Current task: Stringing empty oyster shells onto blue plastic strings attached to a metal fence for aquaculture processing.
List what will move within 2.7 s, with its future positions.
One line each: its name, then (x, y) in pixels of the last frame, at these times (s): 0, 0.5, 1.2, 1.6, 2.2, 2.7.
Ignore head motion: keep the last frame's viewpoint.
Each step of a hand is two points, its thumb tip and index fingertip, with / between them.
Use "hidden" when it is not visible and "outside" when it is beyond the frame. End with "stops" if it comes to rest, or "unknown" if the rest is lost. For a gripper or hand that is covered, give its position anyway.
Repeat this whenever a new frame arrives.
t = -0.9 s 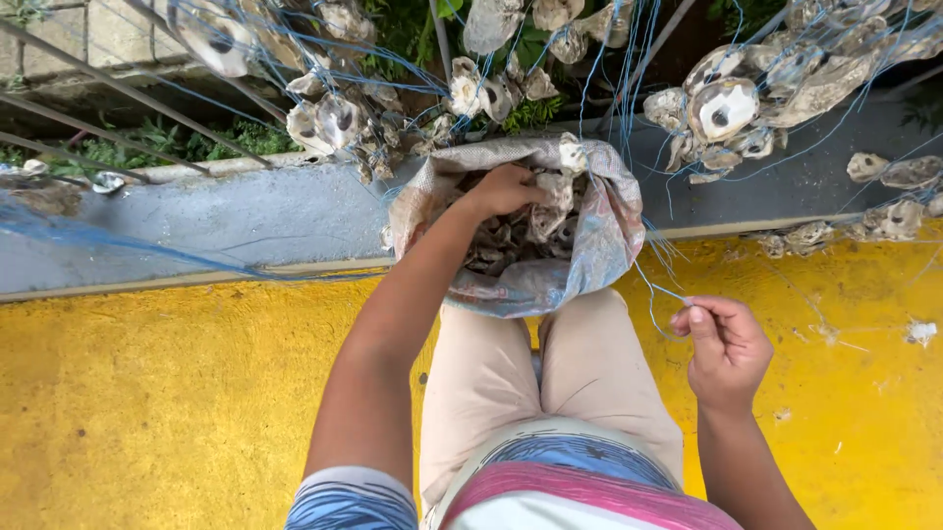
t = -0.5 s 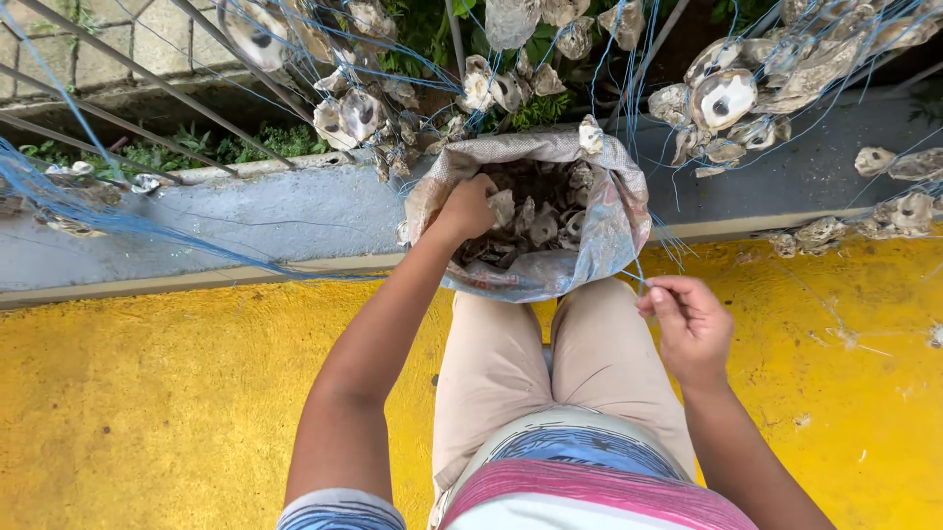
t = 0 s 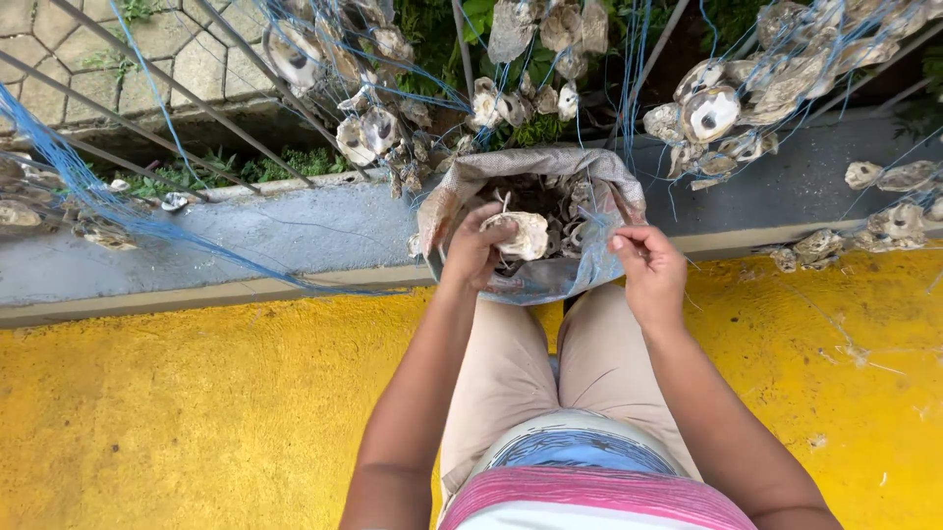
white oyster shell: (519, 234) (505, 255) (509, 257) (536, 272) (558, 292) (560, 299)
blue plastic string: (601, 230) (608, 293) (610, 294) (603, 253) (579, 267) (550, 292)
left hand: (509, 227)/(500, 207) (505, 250)/(496, 229) (507, 258)/(505, 239) (534, 270)/(530, 251) (559, 288)/(561, 269) (559, 295)/(561, 285)
right hand: (615, 245)/(616, 239) (624, 283)/(620, 279) (623, 288)/(620, 282) (616, 259)/(616, 253) (581, 277)/(574, 267) (569, 322)/(559, 308)

